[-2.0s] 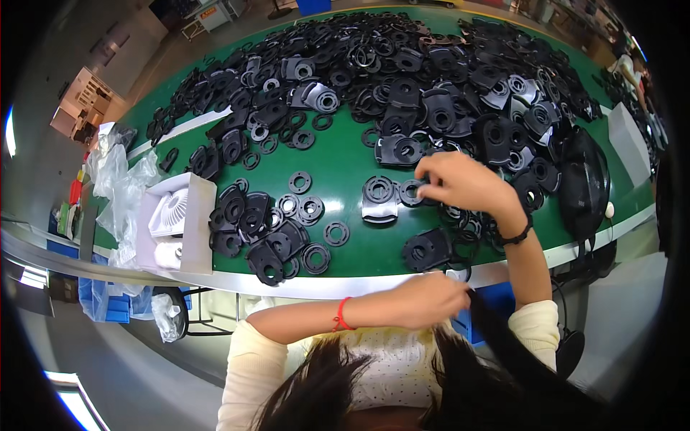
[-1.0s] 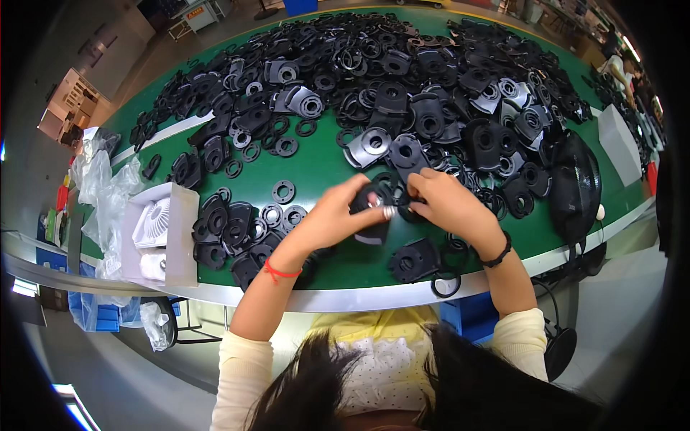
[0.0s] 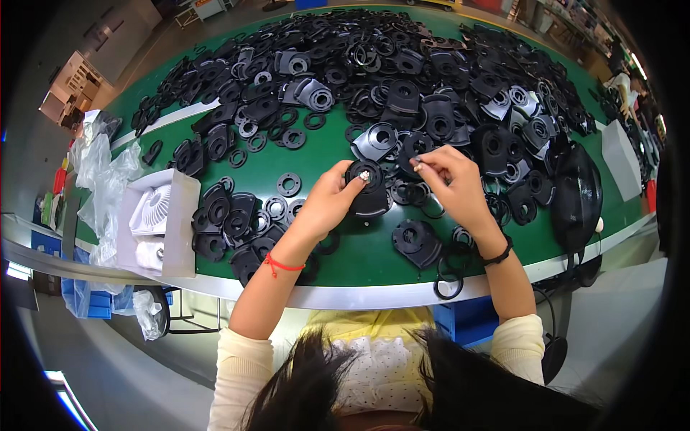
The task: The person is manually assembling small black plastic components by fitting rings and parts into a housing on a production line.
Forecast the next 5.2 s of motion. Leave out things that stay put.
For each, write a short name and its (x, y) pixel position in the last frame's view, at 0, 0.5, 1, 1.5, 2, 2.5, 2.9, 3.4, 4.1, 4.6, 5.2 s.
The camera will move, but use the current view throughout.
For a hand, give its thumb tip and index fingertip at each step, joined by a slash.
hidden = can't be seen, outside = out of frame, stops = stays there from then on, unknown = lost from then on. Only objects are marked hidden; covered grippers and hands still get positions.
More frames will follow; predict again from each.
black plastic housing plate: (368, 189) (369, 183) (386, 198) (397, 222) (396, 219) (395, 217) (395, 218) (396, 217) (397, 219) (397, 217) (392, 213)
thin black plastic ring: (411, 165) (409, 160) (389, 179) (400, 206) stops
left hand: (369, 176)/(369, 174) (360, 168)/(366, 161) (373, 178)/(387, 175) (389, 198)/(394, 188) (389, 204)/(392, 192) (390, 199)/(399, 191) (389, 200)/(398, 191) (390, 205)/(396, 192) (392, 207)/(398, 193) (389, 195)/(394, 189) (387, 191)/(387, 188)
right hand: (421, 168)/(417, 165) (430, 164)/(412, 155) (397, 194)/(394, 164) (401, 188)/(400, 183) (404, 186)/(400, 177) (407, 183)/(402, 175) (407, 183)/(400, 178) (405, 185)/(397, 180) (406, 189)/(400, 187) stops

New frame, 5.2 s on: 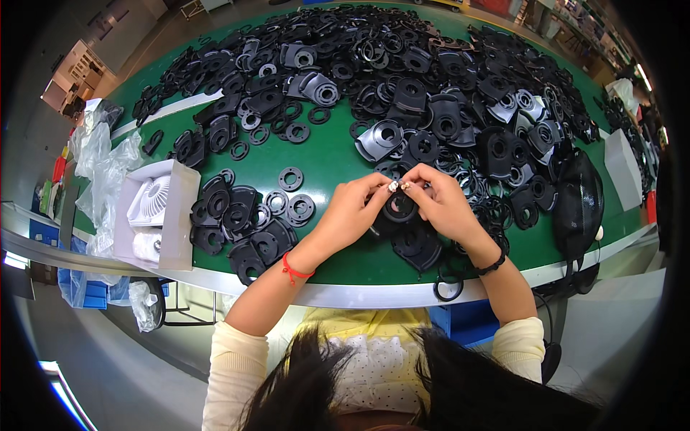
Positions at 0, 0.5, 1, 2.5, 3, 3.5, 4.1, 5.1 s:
black plastic housing plate: (395, 212) (396, 182) (399, 187) (402, 171) (406, 205) (466, 106) hidden hidden
left hand: (390, 189)/(390, 187) (391, 185)/(391, 160) (391, 188)/(397, 161) (378, 172)/(383, 175) (387, 189)/(389, 185) (372, 167)/(378, 165) (359, 163)/(362, 161) unknown
right hand: (406, 186)/(404, 188) (401, 186)/(400, 198) (404, 185)/(395, 187) (407, 177)/(400, 168) (405, 189)/(402, 183) (494, 123)/(482, 120) (409, 196)/(402, 195) (405, 196)/(399, 198)

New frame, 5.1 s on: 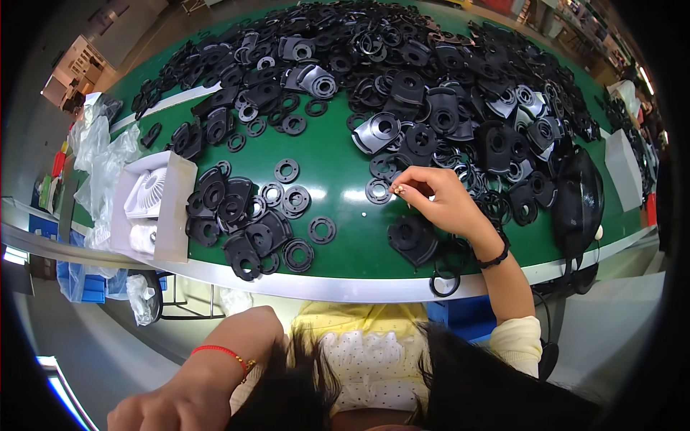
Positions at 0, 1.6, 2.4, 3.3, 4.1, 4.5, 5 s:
black plastic housing plate: (413, 239) (413, 239) (413, 239) (413, 239) (412, 242) (365, 156) (349, 161)

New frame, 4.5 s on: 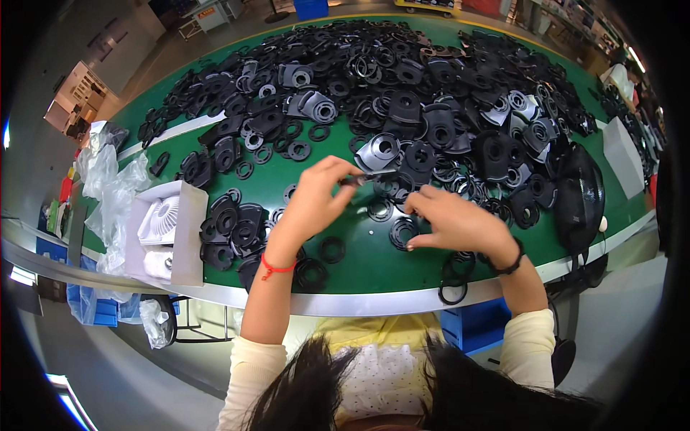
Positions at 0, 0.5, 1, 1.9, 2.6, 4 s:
black plastic housing plate: (369, 176) (354, 182) (362, 196) (366, 208) (384, 222) (390, 214)
black perforated ring disc: (403, 233) (403, 233) (393, 246) (398, 239) (391, 215) (388, 205)
left hand: (354, 184)/(357, 172) (356, 176)/(342, 171) (363, 182)/(358, 174) (371, 191)/(368, 184) (384, 193)/(389, 194) (384, 193)/(386, 174)
right hand: (412, 243)/(415, 214) (400, 236)/(400, 219) (402, 259)/(401, 231) (406, 254)/(412, 240) (399, 225)/(400, 215) (398, 229)/(394, 186)

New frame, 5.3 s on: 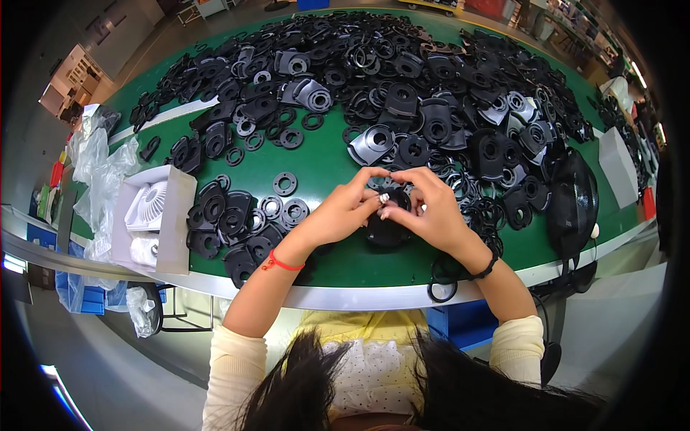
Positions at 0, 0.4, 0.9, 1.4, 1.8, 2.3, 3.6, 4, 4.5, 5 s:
black plastic housing plate: (388, 219) (389, 231) (379, 175) (392, 194) (404, 165) (401, 196) (394, 212) (386, 212) (393, 222) (383, 200)
black perforated ring disc: (392, 203) (395, 218) (391, 184) (393, 211) (393, 186) (391, 202) hidden hidden hidden hidden
left hand: (380, 201)/(386, 177) (385, 210)/(395, 183) (376, 174)/(373, 162) (383, 194)/(386, 167) (380, 177)/(382, 175) (379, 188)/(382, 184) (381, 182)/(383, 179) (382, 188)/(384, 181) (390, 202)/(392, 191) (382, 178)/(385, 175)
right hand: (389, 213)/(394, 179) (399, 202)/(399, 200) (409, 181)/(405, 182) (398, 197)/(399, 217) (403, 188)/(394, 186) (402, 189)/(404, 181) (405, 189)/(405, 193) (405, 191)/(403, 179) (405, 200)/(406, 190) (396, 201)/(400, 196)

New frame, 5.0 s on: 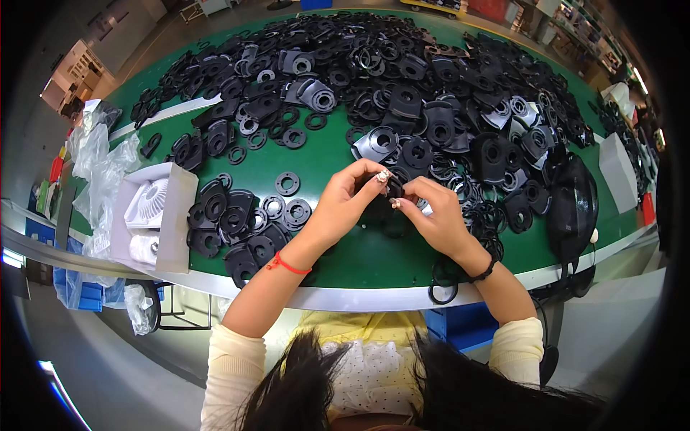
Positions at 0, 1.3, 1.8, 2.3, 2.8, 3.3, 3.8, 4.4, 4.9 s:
black plastic housing plate: (385, 201) (393, 219) (395, 216) hidden hidden hidden hidden hidden hidden
black plastic housing plate: (414, 156) (414, 156) (414, 156) (414, 156) (418, 161) (370, 184) (384, 206) (365, 186) (385, 202)
thin black plastic ring: (396, 233) (396, 233) (396, 233) (396, 233) (396, 233) (396, 233) (397, 227) (399, 222) (398, 184)
left hand: (384, 179)/(388, 177) (397, 192)/(393, 200) (388, 184)/(390, 182) (391, 209)/(392, 178) (368, 171)/(360, 159) (361, 167)/(363, 156) (390, 190)/(393, 177) (362, 171)/(363, 165) (375, 178)/(390, 174)
right hand: (398, 203)/(402, 198) (406, 198)/(409, 204) (409, 188)/(413, 203) (453, 146)/(450, 138) (414, 185)/(424, 159) (401, 219)/(404, 191) (405, 194)/(408, 186) (397, 237)/(395, 202) (400, 207)/(408, 185)

